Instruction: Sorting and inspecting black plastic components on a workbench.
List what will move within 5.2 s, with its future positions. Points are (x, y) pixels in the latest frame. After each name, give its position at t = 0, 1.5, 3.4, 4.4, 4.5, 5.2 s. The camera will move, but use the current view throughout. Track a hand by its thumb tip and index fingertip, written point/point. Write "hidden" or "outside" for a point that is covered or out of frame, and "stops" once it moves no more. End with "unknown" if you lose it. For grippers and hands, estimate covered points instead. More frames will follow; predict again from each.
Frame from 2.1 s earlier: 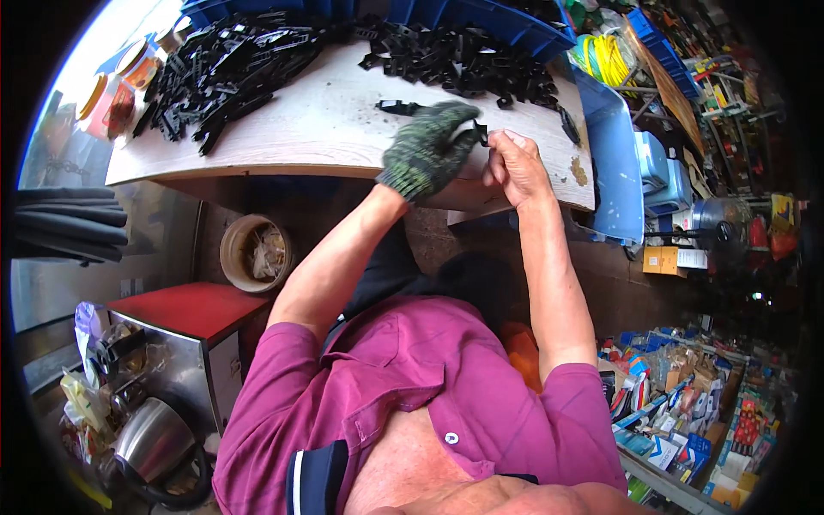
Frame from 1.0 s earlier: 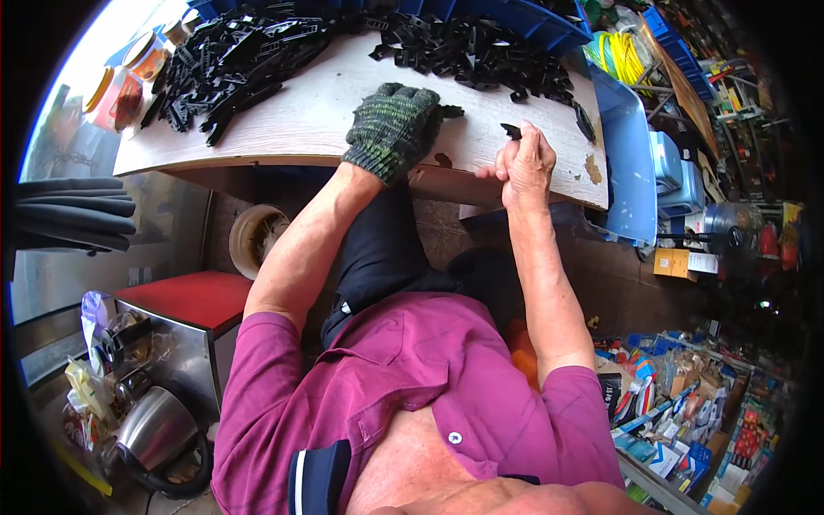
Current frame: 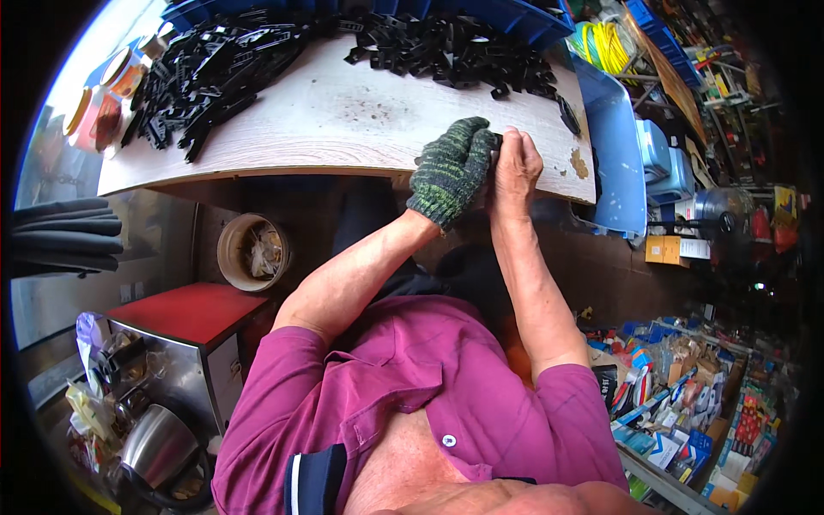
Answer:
small black plastic clip: hidden (467, 121) (481, 120) (496, 135) (513, 130) hidden
long black plastic piece: hidden hidden (353, 107) (482, 138) (498, 130) hidden
long black plastic piece: hidden hidden (226, 134) (226, 134) (226, 134) (354, 99)
left hand: (485, 138)/(481, 127) (462, 111)/(462, 114) (344, 118)/(336, 109) (453, 131)/(440, 104) (352, 117)/(324, 93) (349, 108)/(348, 96)
right hand: (508, 130)/(502, 152) (471, 114)/(464, 112) (497, 109)/(484, 131) (512, 121)/(502, 140) (526, 121)/(515, 140) (525, 88)/(527, 105)

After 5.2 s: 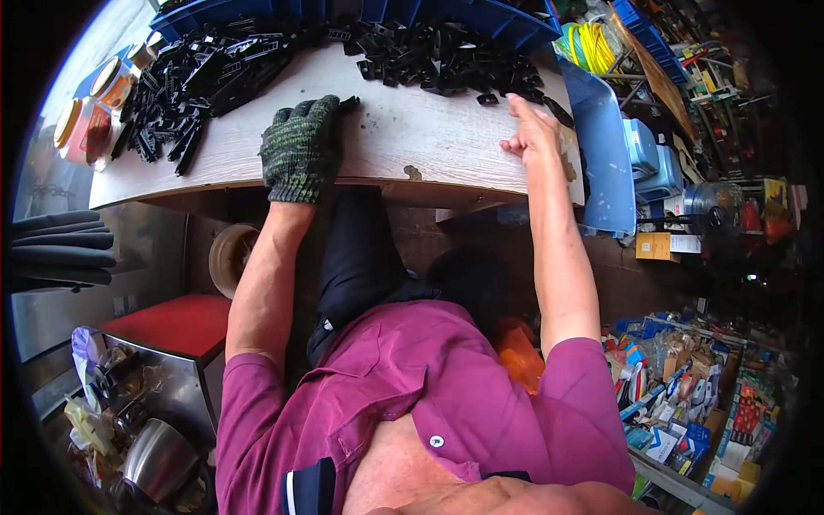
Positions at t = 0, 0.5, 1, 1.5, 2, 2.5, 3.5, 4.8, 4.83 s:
small black plastic clip: (487, 99) (487, 96) (445, 122) (427, 151) (441, 132) (452, 137) (443, 147) hidden hidden
long black plastic piece: (342, 108) (345, 109) (338, 115) (338, 115) (372, 121) (440, 144) (443, 143) hidden hidden
left hand: (337, 117)/(336, 105) (340, 118)/(331, 103) (441, 153)/(422, 121) (433, 154)/(422, 138) (365, 133)/(358, 125) (426, 143)/(427, 134) (203, 148)/(189, 143) (307, 112)/(303, 92) (307, 110)/(303, 91)
right hand: (512, 92)/(514, 110) (482, 100)/(494, 91) (455, 110)/(458, 126) (442, 124)/(440, 141) (467, 113)/(456, 150) (473, 123)/(455, 138) (471, 127)/(462, 148) (542, 106)/(557, 99) (543, 106)/(558, 100)

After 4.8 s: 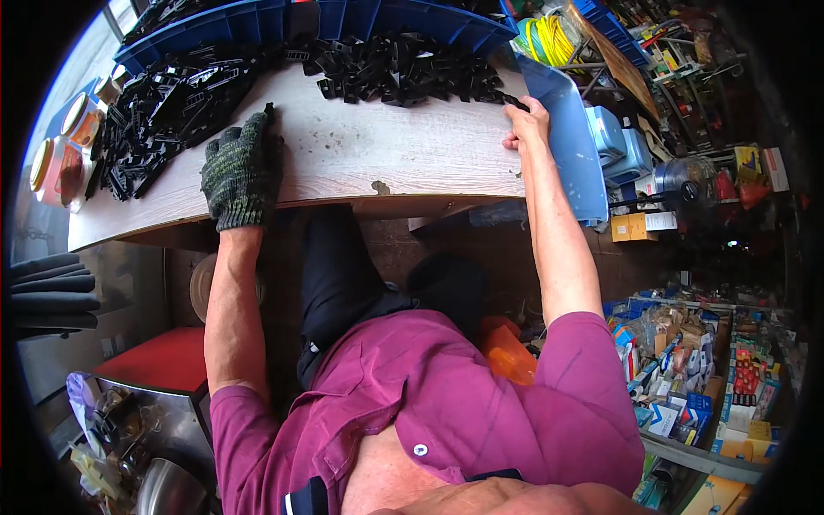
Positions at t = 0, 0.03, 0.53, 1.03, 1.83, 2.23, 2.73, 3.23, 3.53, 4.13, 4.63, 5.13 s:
long black plastic piece: (268, 117) (269, 116) (270, 115) (291, 127) (282, 133) (282, 133) (282, 133) (300, 127) (404, 159) (424, 145) (438, 135) hidden
small black plastic clip: hidden hidden hidden hidden (430, 125) (411, 142) (403, 144) (418, 142) (424, 138) (441, 135) (453, 133) hidden
long black plastic piece: hidden hidden hidden hidden hidden hidden hidden hidden hidden hidden (221, 131) (235, 140)
left hand: (273, 135)/(268, 116) (273, 134)/(267, 115) (269, 129)/(262, 117) (281, 137)/(276, 125) (388, 154)/(382, 130) (401, 159)/(405, 138) (394, 158)/(395, 142) (302, 134)/(292, 131) (390, 162)/(386, 153) (425, 156)/(421, 137) (218, 144)/(209, 135) (245, 155)/(237, 148)
right hand: (504, 105)/(519, 96) (505, 105)/(519, 97) (532, 108)/(536, 115) (497, 85)/(505, 98) (440, 117)/(440, 122) (416, 133)/(418, 141) (406, 125)/(403, 151) (428, 125)/(421, 150) (439, 127)/(425, 147) (448, 136)/(445, 156) (468, 120)/(458, 142) (536, 115)/(533, 124)

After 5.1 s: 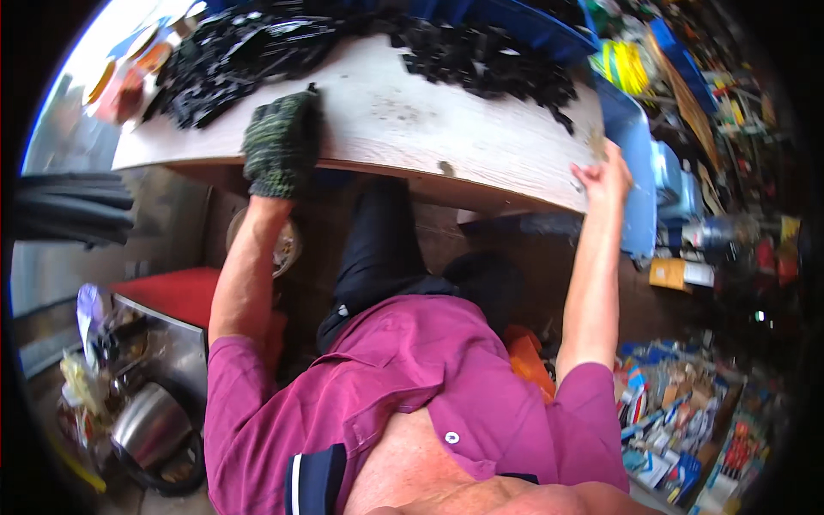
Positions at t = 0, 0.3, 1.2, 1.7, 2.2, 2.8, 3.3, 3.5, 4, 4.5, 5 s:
long black plastic piece: (310, 94) (327, 92) (347, 102) (409, 121) (472, 147) (510, 140) (534, 136) (598, 136) hidden hidden hidden
small black plastic clip: hidden hidden (479, 126) (483, 139) (499, 138) (527, 139) (547, 140) (606, 148) hidden hidden hidden
small black plastic clip: hidden hidden (556, 115) (556, 115) (556, 115) (556, 115) (556, 115) (556, 115) (556, 115) (558, 110) (544, 132)
left hand: (318, 110)/(311, 102) (320, 104)/(316, 93) (474, 151)/(466, 134) (390, 114)/(374, 89) (454, 150)/(453, 135) (496, 143)/(493, 124) (319, 71)/(307, 57) (314, 85)/(307, 74) (325, 103)/(312, 98) (316, 93)/(312, 79) (323, 94)/(318, 78)
right hand: (604, 137)/(600, 146) (568, 123)/(574, 129) (482, 126)/(476, 133) (492, 125)/(482, 144) (516, 127)/(499, 147) (522, 143)/(511, 159) (563, 136)/(549, 159) (619, 148)/(601, 159) (571, 124)/(573, 131) (550, 112)/(560, 118) (547, 127)/(544, 137)

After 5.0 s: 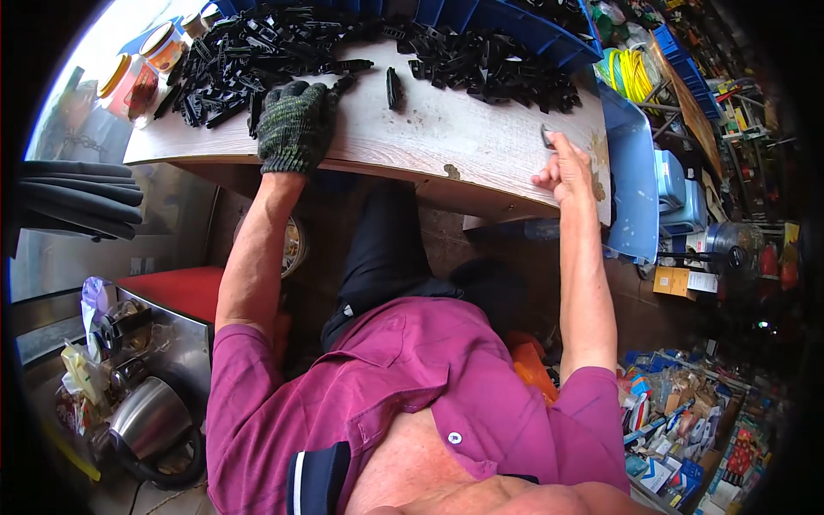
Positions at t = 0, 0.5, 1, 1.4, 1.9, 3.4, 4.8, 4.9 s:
long black plastic piece: (339, 88) (330, 91) (330, 91) (342, 87) (471, 157) hidden hidden hidden
small black plastic clip: (546, 135) (466, 150) (454, 146) (469, 148) (482, 146) hidden hidden hidden
long black plastic piece: (394, 89) (394, 89) (394, 89) (394, 89) (394, 89) (414, 84) (397, 113) (397, 113)
left hand: (330, 98)/(326, 82) (459, 148)/(464, 131) (448, 126)/(444, 120) (333, 92)/(318, 87) (453, 155)/(456, 143) (407, 96)/(403, 76) (465, 143)/(465, 122) (465, 142)/(466, 123)
right hand: (549, 131)/(547, 142) (473, 142)/(465, 161) (466, 139)/(459, 148) (484, 134)/(475, 157) (501, 133)/(483, 149) (506, 99)/(512, 105) (483, 138)/(481, 144) (482, 138)/(480, 144)

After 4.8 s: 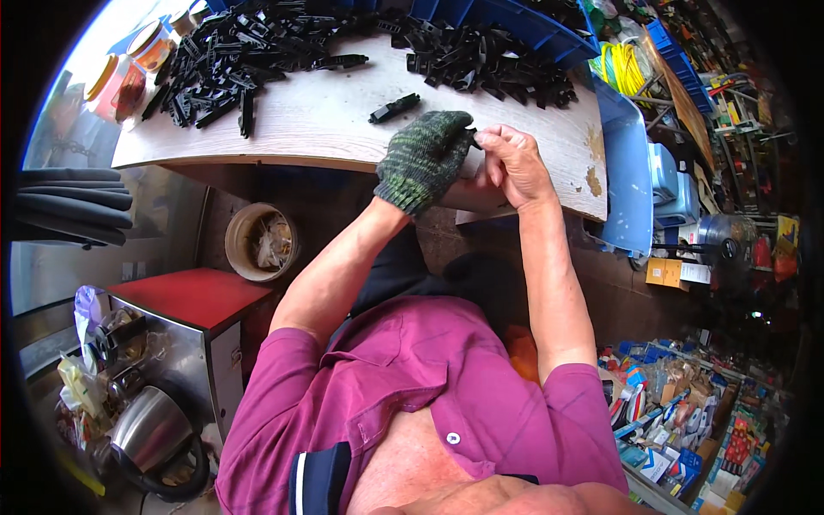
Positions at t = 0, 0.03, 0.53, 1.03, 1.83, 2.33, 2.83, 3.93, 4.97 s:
long black plastic piece: (394, 108) (394, 108) (394, 108) (401, 104) (475, 145) (514, 133) hidden hidden hidden
small black plastic clip: (474, 138) (473, 139) (462, 132) (476, 134) (486, 142) (529, 136) hidden hidden hidden
left hand: (462, 139)/(463, 118) (462, 138)/(463, 118) (452, 111)/(452, 109) (402, 108)/(387, 89) (472, 141)/(473, 121) (432, 87)/(429, 78) (439, 101)/(444, 92) (441, 111)/(446, 88) (454, 101)/(451, 103)
right hand: (481, 134)/(479, 140) (480, 134)/(477, 140) (474, 126)/(463, 134) (492, 123)/(475, 137) (502, 131)/(494, 154) (544, 130)/(530, 145) (573, 124)/(564, 131) (452, 107)/(458, 101) (461, 108)/(456, 112)

